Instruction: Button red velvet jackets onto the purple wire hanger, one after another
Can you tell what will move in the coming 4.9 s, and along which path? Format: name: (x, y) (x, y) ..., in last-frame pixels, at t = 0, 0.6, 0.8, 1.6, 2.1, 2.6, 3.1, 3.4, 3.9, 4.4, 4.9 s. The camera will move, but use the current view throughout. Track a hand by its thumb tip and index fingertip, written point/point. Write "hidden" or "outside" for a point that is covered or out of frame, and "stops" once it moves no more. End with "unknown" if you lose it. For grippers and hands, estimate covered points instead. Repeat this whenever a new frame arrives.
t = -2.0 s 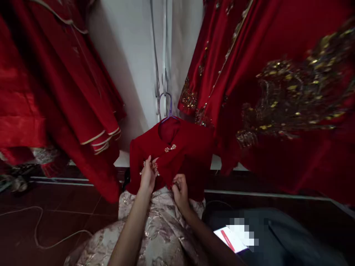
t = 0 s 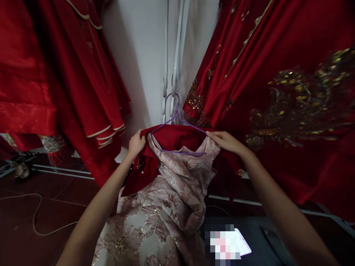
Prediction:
red velvet jacket: (169, 144) (138, 175) (138, 175) (138, 175) (138, 175) (138, 175) (138, 175) (138, 175) (138, 176) (132, 168) (137, 163)
left hand: (144, 136)/(144, 132) (150, 141)/(150, 132) (148, 135)/(150, 137) (169, 153)/(172, 153) (170, 157)/(172, 158) (155, 148)/(156, 148) (140, 148)/(140, 149) (143, 141)/(144, 138) (143, 160)/(142, 155) (135, 132)/(132, 138) unknown
right hand: (208, 134)/(214, 144) (211, 134)/(209, 136) (220, 132)/(217, 134) (227, 139)/(224, 140) (231, 133)/(228, 135) (211, 126)/(209, 131) (208, 125)/(210, 129) (206, 127)/(207, 133) (206, 128)/(208, 133) (204, 129)/(205, 134) (196, 138)/(206, 141)

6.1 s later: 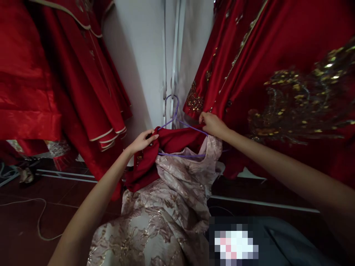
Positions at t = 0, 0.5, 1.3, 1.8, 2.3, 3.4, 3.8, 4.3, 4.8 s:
red velvet jacket: (161, 148) (162, 146) (182, 148) (181, 152) (179, 152) (178, 152) (178, 154) (177, 156) (175, 158)
left hand: (158, 135)/(154, 139) (156, 136)/(152, 139) (157, 138)/(153, 139) (170, 155)/(171, 150) (174, 161)/(170, 156) (178, 161)/(181, 159) (158, 173)/(149, 163) (145, 178)/(141, 167) (171, 188)/(179, 170)
right hand: (206, 127)/(201, 123) (236, 141)/(229, 137) (170, 158)/(173, 158) (181, 156)/(180, 155) (182, 159)/(181, 154) (179, 159)/(178, 150) (190, 178)/(193, 172) (204, 182)/(202, 173) (179, 183)/(181, 180)

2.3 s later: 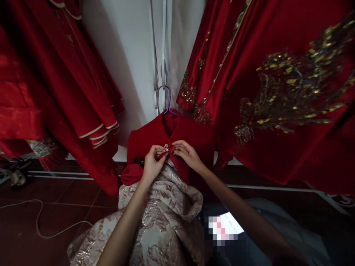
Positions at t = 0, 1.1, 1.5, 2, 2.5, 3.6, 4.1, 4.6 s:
red velvet jacket: (171, 144) (171, 144) (171, 145) (170, 148) stops
left hand: (167, 154)/(164, 149) (172, 153)/(174, 151) (153, 167)/(143, 157) (140, 173)/(135, 161) (166, 180)/(173, 162) (149, 163)/(146, 157) (148, 160)/(146, 156) (150, 157)/(149, 154)
right hand: (175, 151)/(174, 146) (173, 151)/(172, 142) (184, 169)/(187, 164) (197, 172)/(196, 164) (173, 175)/(175, 172) (161, 158)/(164, 153) (154, 158)/(153, 154) (154, 156)/(153, 153)

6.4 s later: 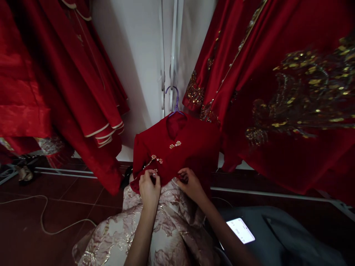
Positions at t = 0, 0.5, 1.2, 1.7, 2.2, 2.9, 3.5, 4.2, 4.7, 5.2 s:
left hand: (157, 176)/(156, 174) (157, 176)/(156, 172) (155, 176)/(157, 175) (158, 177)/(158, 177) (160, 178)/(158, 175) (158, 179)/(157, 174) (159, 180)/(157, 176) (157, 179)/(157, 176) (149, 179)/(148, 178) (157, 180)/(157, 175)
right hand: (179, 180)/(180, 174) (182, 173)/(185, 169) (161, 176)/(160, 175) (160, 176)/(160, 174) (161, 176)/(160, 172) (162, 176)/(159, 173) (161, 175)/(159, 173) (160, 174)/(158, 173) (164, 178)/(163, 174) (166, 174)/(166, 173)

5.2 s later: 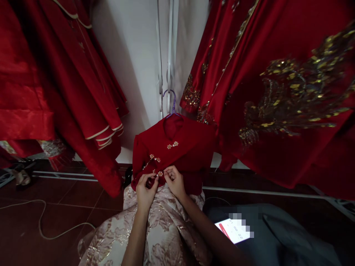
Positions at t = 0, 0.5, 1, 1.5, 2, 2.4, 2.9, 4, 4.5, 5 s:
red velvet jacket: (173, 154) (174, 154) (173, 154) (175, 154) (175, 154) (175, 154) (175, 154) (180, 151) (178, 136) (169, 136)
left hand: (157, 180)/(156, 175) (158, 179)/(157, 176) (158, 179)/(156, 177) (153, 161)/(157, 168) (157, 159)/(159, 160) (158, 158)/(160, 158) (162, 152)/(164, 160) (171, 144)/(171, 141) (152, 143)/(145, 132) (140, 141)/(140, 132)
right hand: (166, 174)/(166, 172) (166, 175)/(165, 172) (166, 179)/(163, 174) (168, 181)/(168, 177) (172, 180)/(175, 179) (171, 179)/(173, 178) (172, 180)/(174, 179) (180, 136)/(174, 130) (189, 132)/(198, 132) (198, 130)/(208, 133)

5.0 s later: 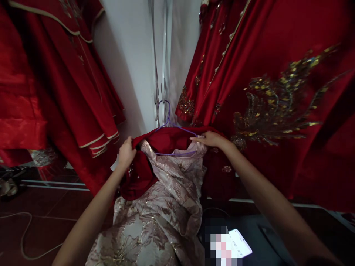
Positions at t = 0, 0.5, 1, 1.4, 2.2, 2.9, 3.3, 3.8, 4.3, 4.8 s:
red velvet jacket: (161, 146) (147, 164) (131, 184) stops
pink brocade dress: (162, 209) (163, 209) (162, 212) (160, 211) (167, 214) (165, 214) (168, 218) (163, 217) (165, 215) (166, 216)
right hand: (192, 139)/(202, 142) (198, 138)/(197, 141) (198, 139)/(197, 138) (214, 147)/(213, 148) (208, 135)/(207, 135) (219, 134)/(218, 133) (198, 133)/(197, 132) (197, 135)/(197, 136) (200, 132)/(201, 134) (198, 136)/(198, 138)

